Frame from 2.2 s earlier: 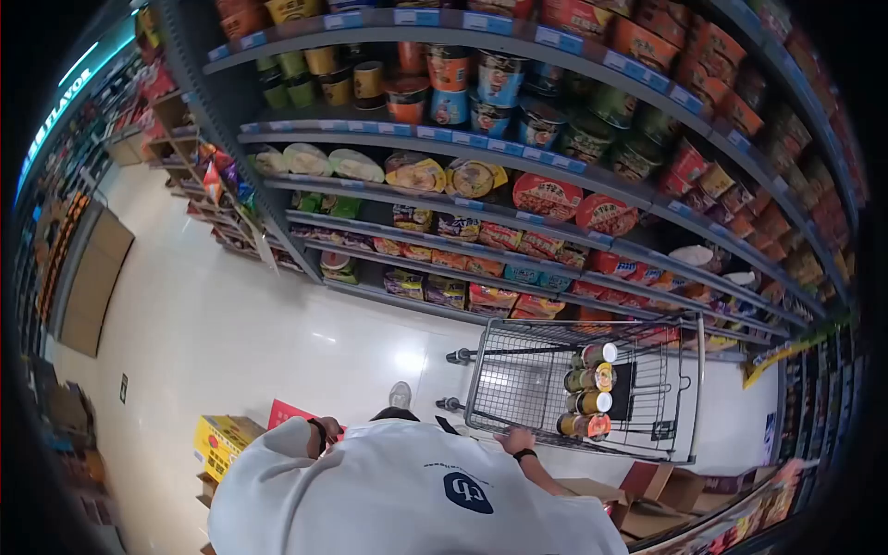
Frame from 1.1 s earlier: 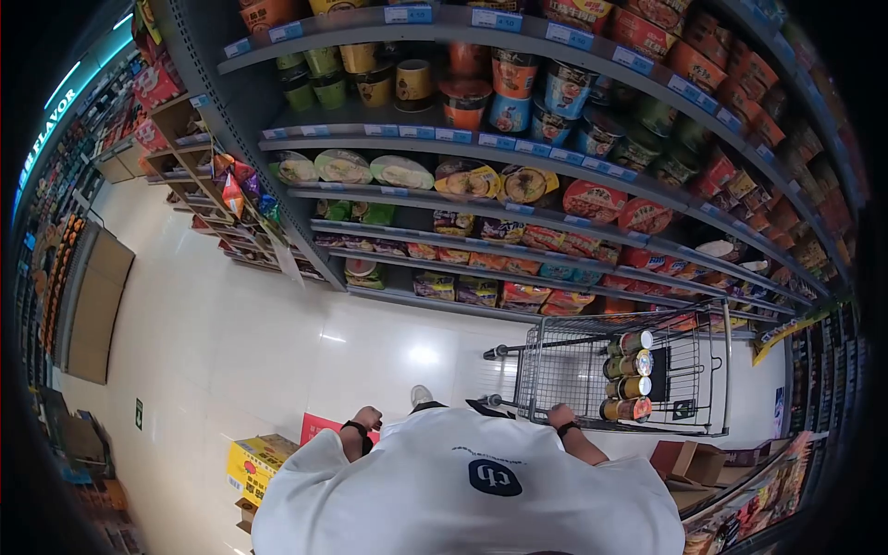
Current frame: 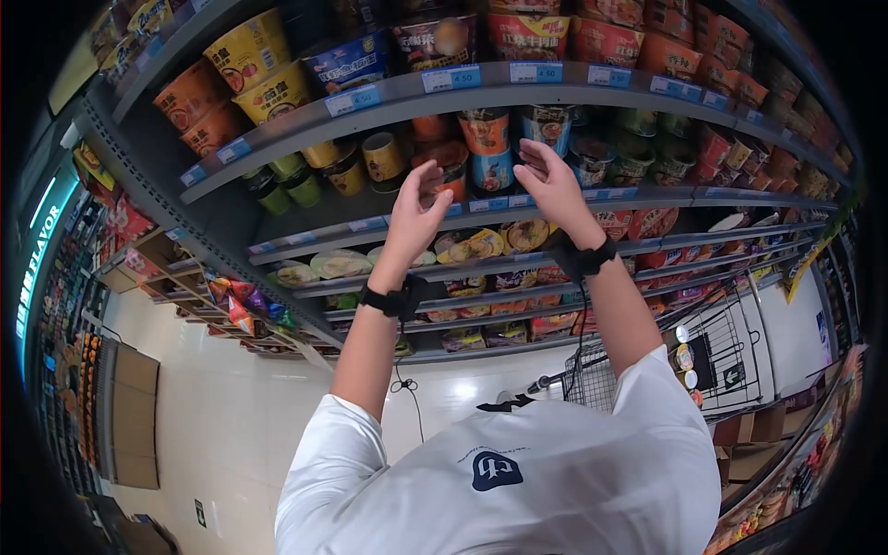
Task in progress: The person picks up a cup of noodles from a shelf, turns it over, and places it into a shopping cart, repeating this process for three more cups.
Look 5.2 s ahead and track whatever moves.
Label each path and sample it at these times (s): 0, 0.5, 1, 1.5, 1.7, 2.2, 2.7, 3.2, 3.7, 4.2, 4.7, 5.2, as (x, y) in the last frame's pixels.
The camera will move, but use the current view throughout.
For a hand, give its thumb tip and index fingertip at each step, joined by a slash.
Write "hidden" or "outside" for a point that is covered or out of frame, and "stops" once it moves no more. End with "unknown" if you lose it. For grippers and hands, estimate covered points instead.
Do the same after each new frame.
orange and black noodle cup: (484, 130) (481, 132) (481, 136) (473, 172) (479, 239) (498, 328) (577, 330) (645, 338) (643, 341) (652, 346) (673, 356) (698, 365)
left hand: (449, 193)/(435, 165) (485, 133)/(462, 112) (495, 146)/(447, 110) (501, 200)/(442, 154) (495, 273)/(442, 216) (481, 327)/(478, 316) (564, 334)/(558, 314) (634, 338)/(630, 324) (637, 346)/(637, 332) (647, 352)/(642, 334) (674, 360)/(668, 342) (699, 365)/(691, 354)
right hand: (519, 167)/(523, 142) (488, 143)/(509, 108) (490, 149)/(515, 114) (492, 202)/(517, 155) (500, 263)/(507, 199) (508, 324)/(500, 316) (605, 331)/(584, 317) (672, 352)/(663, 323) (670, 362)/(665, 323) (669, 372)/(675, 332) (697, 379)/(700, 341) (720, 383)/(728, 347)

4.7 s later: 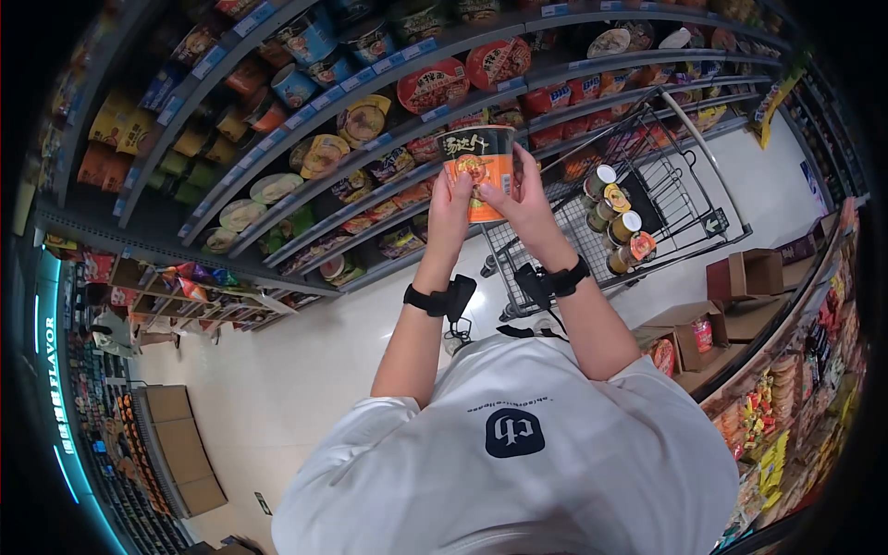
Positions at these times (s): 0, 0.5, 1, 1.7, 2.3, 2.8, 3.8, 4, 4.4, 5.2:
orange and black noodle cup: (480, 172) (538, 176) (549, 154) (554, 168) (541, 168) (547, 159) (547, 174) (558, 172) (563, 195) (540, 165)
left hand: (458, 172)/(464, 159) (511, 171)/(517, 167) (526, 143)/(535, 139) (552, 171)/(558, 144) (528, 203)/(530, 131) (549, 207)/(528, 118) (518, 218)/(544, 127) (552, 221)/(542, 128) (522, 218)/(561, 144) (524, 127)/(527, 117)
right hand: (488, 183)/(506, 144) (549, 185)/(570, 144) (541, 174)/(582, 132) (546, 176)/(601, 156) (528, 207)/(576, 158) (524, 186)/(583, 155) (513, 217)/(555, 174) (527, 190)/(595, 178) (535, 217)/(571, 191) (545, 195)/(584, 167)

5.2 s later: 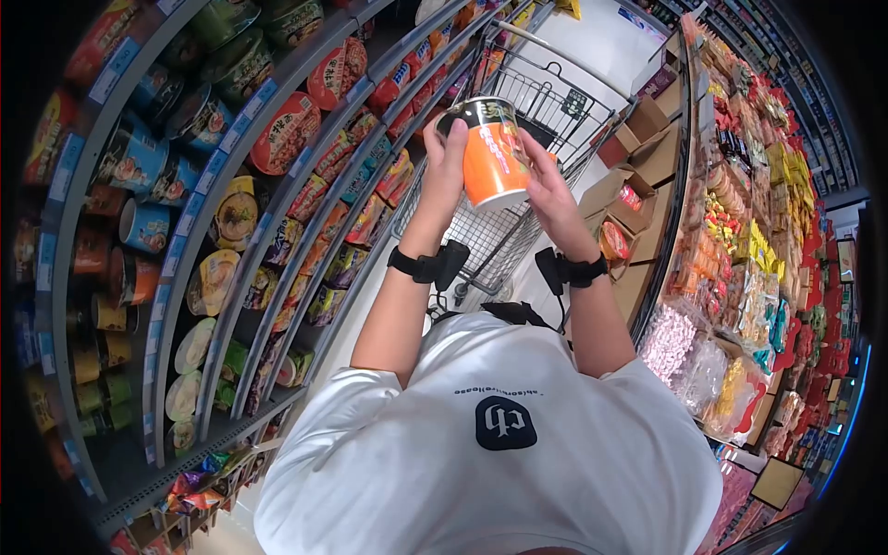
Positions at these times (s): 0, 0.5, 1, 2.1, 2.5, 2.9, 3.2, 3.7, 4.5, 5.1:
orange and black noodle cup: (490, 154) (503, 164) (505, 182) (515, 164) (540, 113) (533, 108) (517, 82) (495, 88) (489, 95) (492, 95)
left hand: (462, 122)/(434, 110) (457, 129)/(505, 138) (474, 136)/(477, 139) (468, 147)/(495, 164) (518, 150)/(499, 132) (514, 155)/(497, 131) (500, 123)/(484, 97) (492, 124)/(474, 108) (489, 125)/(480, 114) (490, 131)/(466, 114)
right hand: (527, 183)/(524, 133) (496, 199)/(524, 130) (493, 220)/(519, 145) (508, 207)/(502, 169) (526, 143)/(532, 127) (517, 142)/(535, 121) (500, 116)/(520, 95) (482, 115)/(501, 94) (508, 132)/(514, 124) (546, 148)/(548, 145)

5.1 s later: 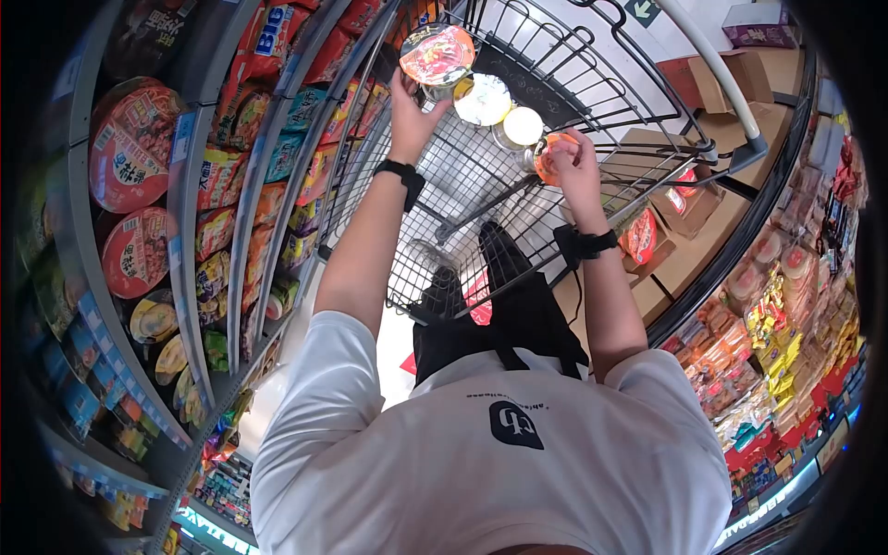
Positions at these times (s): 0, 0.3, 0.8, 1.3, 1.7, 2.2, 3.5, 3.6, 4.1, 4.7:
orange and black noodle cup: (436, 60) (526, 8) stops
left hand: (453, 102)/(410, 67) (425, 188)/(422, 177) (367, 307)/(369, 300) (370, 381)/(372, 378) (370, 374)/(373, 370) (383, 382)/(384, 378) (349, 390)/(355, 388) (351, 389)/(357, 387) (236, 406)/(232, 398) (93, 421)/(83, 414)
right hand: (555, 148)/(565, 132) (536, 181)/(539, 167) (495, 269)/(505, 270) (519, 249)/(532, 247) (543, 221)/(556, 221) (561, 215)/(570, 213) (377, 316)/(381, 302) (368, 316)/(371, 302) (171, 382)/(161, 366) (93, 450)/(56, 409)

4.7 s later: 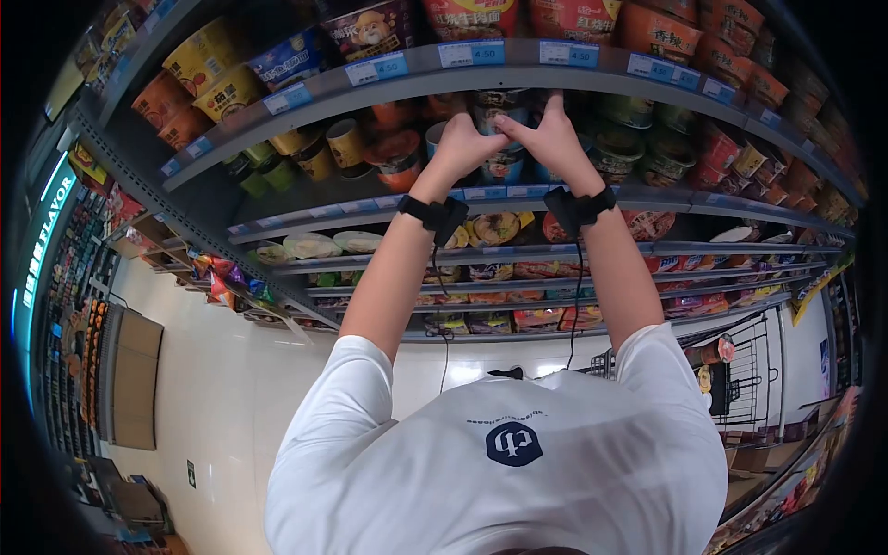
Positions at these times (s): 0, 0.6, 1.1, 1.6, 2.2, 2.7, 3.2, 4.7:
blue and black noodle cup: (501, 121) (506, 128) (487, 223) (495, 306) (535, 335) (573, 350) (594, 354) (660, 308)
left hand: (509, 137)/(462, 100) (522, 159)/(473, 106) (486, 231)/(457, 198) (480, 324)/(469, 293) (522, 367)/(506, 333) (565, 382)/(544, 345) (600, 401)/(571, 348) (659, 317)/(646, 287)
right hand: (500, 117)/(544, 85) (504, 152)/(533, 101) (504, 234)/(525, 191) (494, 320)/(505, 294) (544, 375)/(555, 328) (583, 391)/(590, 347) (605, 394)/(611, 348) (666, 330)/(689, 302)

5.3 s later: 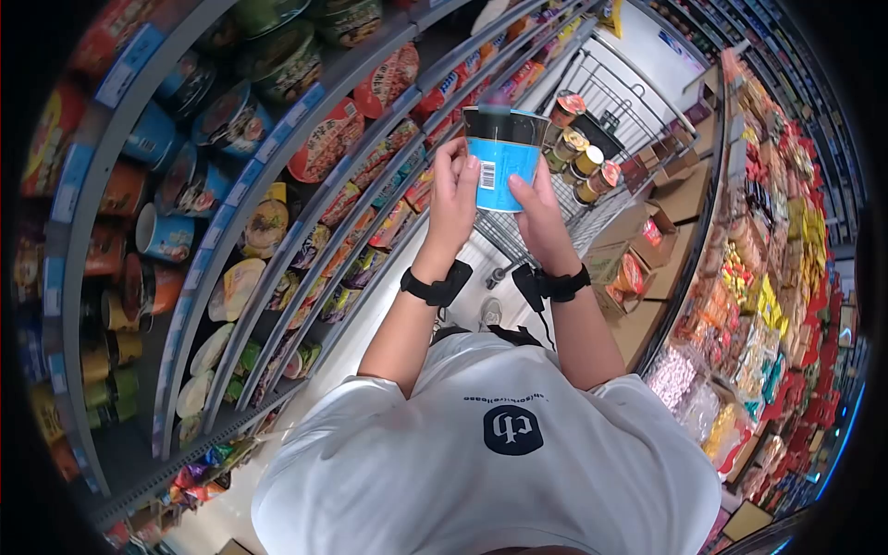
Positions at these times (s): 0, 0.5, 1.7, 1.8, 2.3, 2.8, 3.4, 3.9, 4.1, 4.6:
blue and black noodle cup: (502, 160) (572, 177) (667, 193) (667, 189) (654, 170) (642, 149) (619, 123) (615, 123) (602, 125) (583, 127)
left hand: (474, 157)/(465, 138) (571, 178)/(540, 147) (675, 228)/(654, 169) (682, 225)/(662, 166) (665, 197)/(639, 124) (617, 121)/(625, 134) (589, 110)/(607, 117) (588, 112)/(594, 120) (581, 126)/(585, 134) (570, 131)/(560, 135)
right hand: (512, 177)/(518, 142) (564, 203)/(603, 164) (650, 211)/(695, 190) (645, 217)/(680, 185) (634, 201)/(667, 176) (644, 175)/(675, 150) (627, 142)/(643, 107) (623, 128)/(633, 108) (604, 126)/(617, 112) (584, 127)/(599, 117)

